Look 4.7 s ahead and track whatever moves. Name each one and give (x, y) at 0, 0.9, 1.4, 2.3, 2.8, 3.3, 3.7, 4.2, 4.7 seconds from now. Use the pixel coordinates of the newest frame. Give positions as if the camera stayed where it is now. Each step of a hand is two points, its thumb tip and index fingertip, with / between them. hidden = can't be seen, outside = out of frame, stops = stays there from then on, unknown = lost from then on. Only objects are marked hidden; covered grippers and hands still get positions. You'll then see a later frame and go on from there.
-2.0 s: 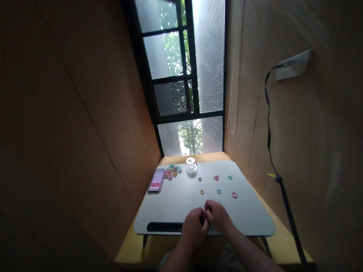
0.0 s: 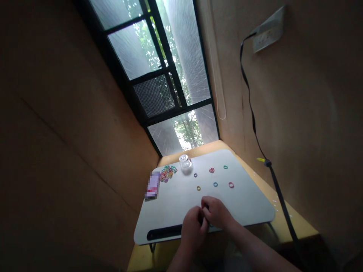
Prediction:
left hand: (203, 217)/(203, 218) (203, 216)/(203, 218) (202, 217)/(202, 219) (202, 218)/(201, 220) (202, 218)/(202, 219) (202, 220)/(202, 221) (203, 219)/(203, 218) (201, 215)/(202, 215) (196, 208)/(197, 205)

